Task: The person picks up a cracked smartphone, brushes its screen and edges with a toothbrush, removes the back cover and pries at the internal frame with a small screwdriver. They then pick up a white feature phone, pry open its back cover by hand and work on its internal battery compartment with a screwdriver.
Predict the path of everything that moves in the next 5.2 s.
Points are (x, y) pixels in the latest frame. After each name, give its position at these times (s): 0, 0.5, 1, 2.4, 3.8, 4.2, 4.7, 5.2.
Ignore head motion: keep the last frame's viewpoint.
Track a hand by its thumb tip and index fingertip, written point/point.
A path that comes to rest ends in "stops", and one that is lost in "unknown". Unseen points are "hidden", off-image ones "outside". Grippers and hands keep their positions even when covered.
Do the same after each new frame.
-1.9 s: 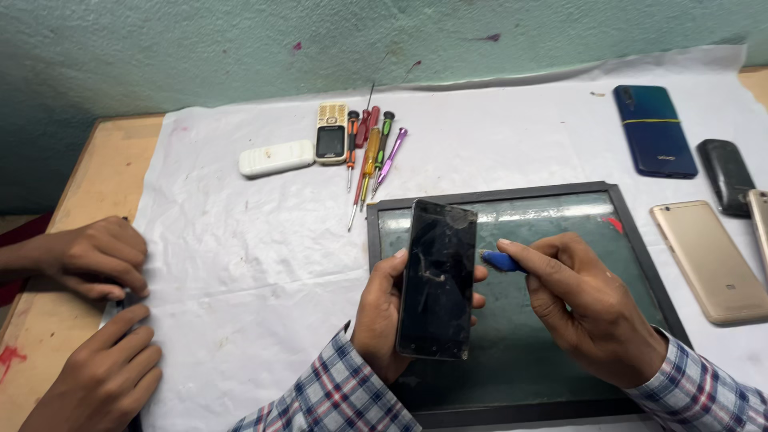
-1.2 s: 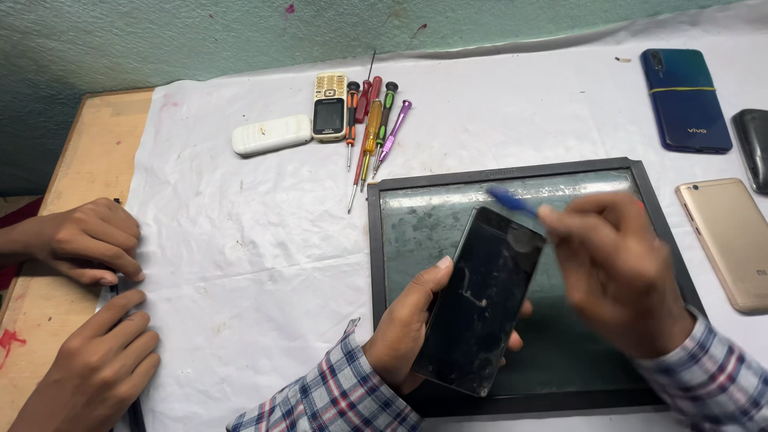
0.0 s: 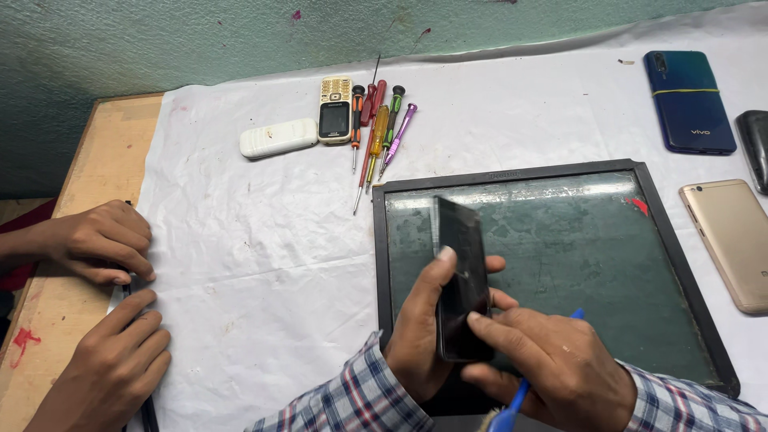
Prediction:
cracked black smartphone: (462, 280) (451, 264) (465, 285) (474, 292) (458, 280) (451, 273) (446, 262) (467, 273)
blue toothbrush: (523, 391) (493, 327) (537, 236) (535, 265) (519, 292) (514, 295) (542, 261) (498, 337)
left hand: (429, 248)/(494, 264) (405, 229)/(474, 238) (425, 242)/(490, 265) (419, 243)/(502, 275) (414, 238)/(479, 251) (408, 232)/(470, 245) (421, 239)/(462, 235) (451, 248)/(471, 225)
right hand: (485, 376)/(490, 326) (513, 336)/(498, 311) (543, 249)/(548, 234) (547, 275)/(544, 263) (530, 303)/(531, 295) (535, 301)/(531, 293) (550, 272)/(552, 260) (511, 333)/(505, 313)

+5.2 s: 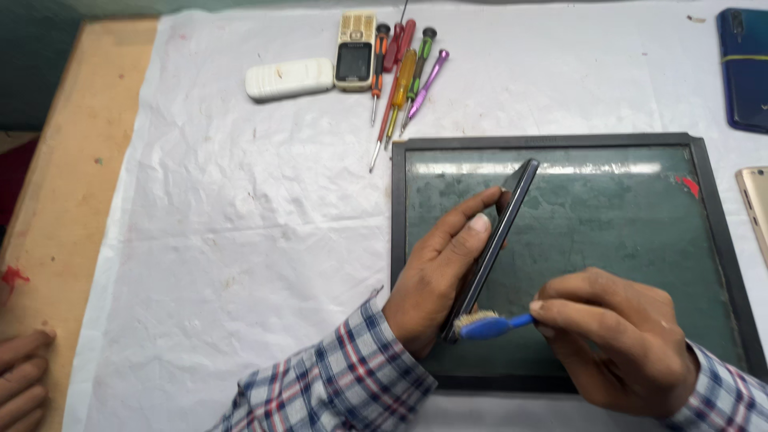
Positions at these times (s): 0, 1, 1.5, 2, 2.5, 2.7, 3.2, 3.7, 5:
cracked black smartphone: (494, 248) (492, 250) (492, 254) (493, 263) (496, 263) (496, 262) (510, 268) (515, 272) (479, 271)
blue toothbrush: (526, 320) (545, 267) (542, 285) (575, 226) (585, 226) (592, 220) (605, 223) (604, 232) (567, 241)
left hand: (482, 219)/(501, 196) (484, 227)/(480, 190) (484, 228)/(476, 188) (491, 239)/(485, 195) (517, 281)/(493, 203) (513, 283)/(497, 207) (519, 307)/(509, 214) (517, 328)/(522, 220) (449, 218)/(482, 234)
right hand: (540, 317)/(539, 296) (554, 270)/(558, 255) (554, 284)/(557, 267) (580, 233)/(593, 217) (594, 233)/(605, 220) (596, 230)/(602, 218) (617, 237)/(616, 220) (618, 252)/(617, 230) (575, 255)/(576, 237)

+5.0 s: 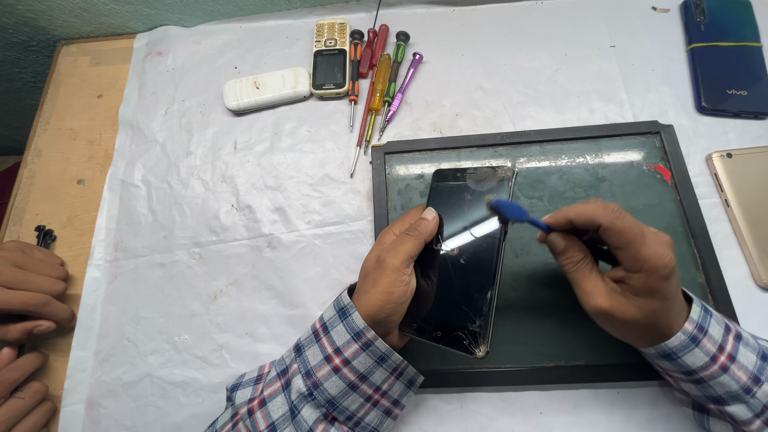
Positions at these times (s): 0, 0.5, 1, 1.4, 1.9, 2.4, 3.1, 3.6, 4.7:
cracked black smartphone: (461, 260) (456, 262) (442, 243) (438, 215) (433, 203) (410, 190) (408, 194) (403, 209) (465, 271)
blue toothbrush: (542, 226) (537, 236) (518, 261) (544, 246) (526, 257) (541, 224) (541, 215) (504, 271) (531, 225)
left hand: (430, 211)/(462, 224) (429, 213)/(452, 238) (415, 224)/(431, 226) (403, 203)/(420, 201) (404, 196)/(420, 195) (401, 196)/(406, 190) (409, 205)/(400, 193) (406, 206)/(422, 196) (425, 219)/(494, 241)
right hand: (550, 238)/(551, 221) (544, 248)/(546, 227) (528, 278)/(525, 260) (546, 262)/(550, 239) (529, 270)/(533, 248) (541, 233)/(543, 219) (540, 226)/(542, 212) (518, 280)/(517, 266) (533, 234)/(542, 219)

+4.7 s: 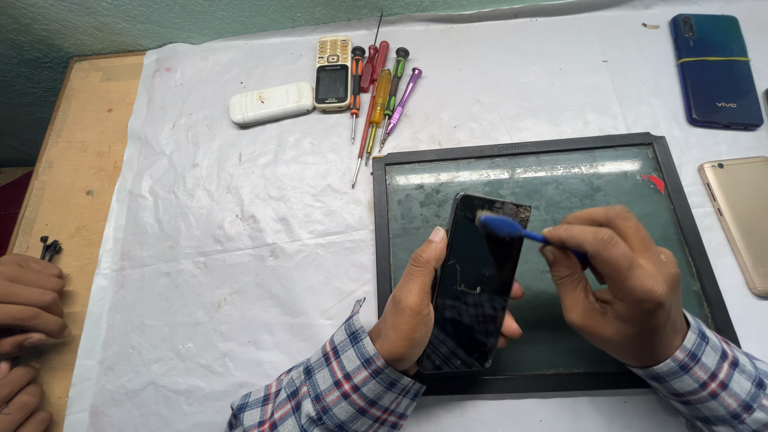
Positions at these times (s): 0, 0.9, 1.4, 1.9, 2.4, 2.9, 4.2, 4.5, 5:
cracked black smartphone: (474, 284) (454, 262) (470, 241) (484, 231) (481, 259) (470, 250) (450, 245) (444, 246) (441, 241)
blue toothbrush: (542, 239) (609, 183) (618, 194) (630, 201) stops
black phone back cover: hidden hidden hidden hidden hidden hidden (475, 228) (484, 225) (499, 212)
left hand: (432, 231)/(503, 254) (399, 208)/(451, 218) (422, 209)/(452, 209) (465, 226)/(449, 200) (490, 263)/(473, 220) (472, 249)/(447, 207) (462, 252)/(448, 212) (444, 261)/(454, 219) (430, 256)/(443, 205)
right hand: (543, 247)/(553, 231) (606, 187)/(614, 186) (586, 190)/(587, 183) (534, 281)/(517, 255) (538, 304)/(507, 274) (529, 307)/(502, 278) (539, 311)/(514, 278) (548, 314)/(526, 272) (565, 311)/(540, 268)

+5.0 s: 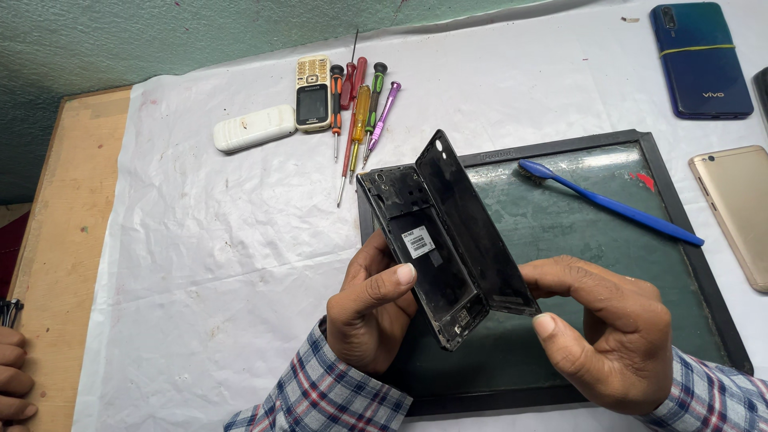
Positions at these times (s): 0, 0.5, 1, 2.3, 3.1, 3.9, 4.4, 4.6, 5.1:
cracked black smartphone: (421, 256) (422, 255) (420, 248) (419, 236) (426, 230) (424, 225) (428, 225) (428, 225) (422, 234)
black phone back cover: (476, 224) (485, 220) (500, 213) (504, 194) (511, 192) (497, 188) (468, 197) (461, 203) (453, 220)
left hand: (406, 274)/(424, 218) (392, 267)/(422, 223) (377, 246)/(419, 222) (412, 235)/(431, 211) (394, 235)/(419, 205) (395, 237)/(418, 203) (402, 239)/(422, 204) (407, 241)/(422, 205) (438, 259)/(433, 211)
right hand: (546, 320)/(520, 278) (562, 315)/(537, 275) (575, 300)/(552, 262) (591, 275)/(560, 242) (602, 234)/(565, 212) (584, 242)/(553, 216) (538, 279)/(518, 235) (522, 292)/(503, 246) (483, 320)/(491, 264)

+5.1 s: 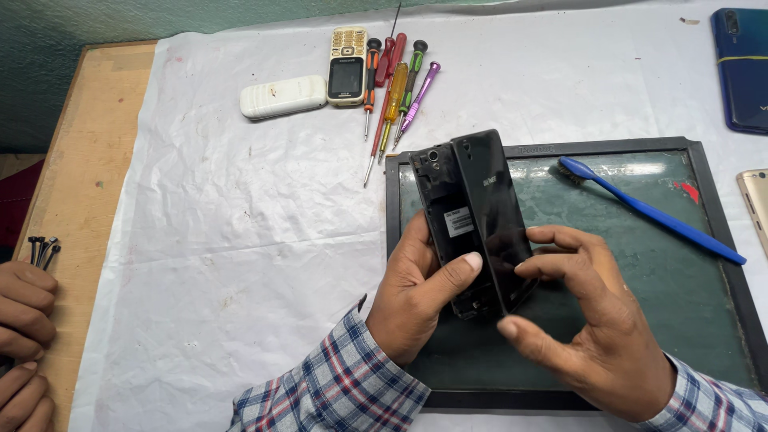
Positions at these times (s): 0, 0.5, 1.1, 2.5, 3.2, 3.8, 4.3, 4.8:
cracked black smartphone: (454, 230) (454, 236) (459, 251) (507, 243) (505, 242) (501, 244) (499, 243) (509, 257)
black phone back cover: (494, 218) (575, 159) (631, 122) (608, 123) (603, 119) stops
purple screwdriver: (419, 101) (419, 101) (419, 101) (419, 101) (419, 101) (423, 121) (504, 162) (559, 177)
left hand: (469, 258)/(466, 207) (454, 252)/(452, 214) (446, 258)/(457, 230) (487, 293)/(469, 215) (472, 266)/(456, 217) (466, 262)/(451, 218) (484, 286)/(447, 209) (478, 306)/(457, 215)
right hand: (509, 326)/(523, 269) (615, 233)/(589, 195) (734, 127)/(659, 135) (652, 153)/(663, 123) (458, 103)/(440, 90) (457, 107)/(441, 100) (538, 172)/(532, 160) (592, 176)/(577, 183)

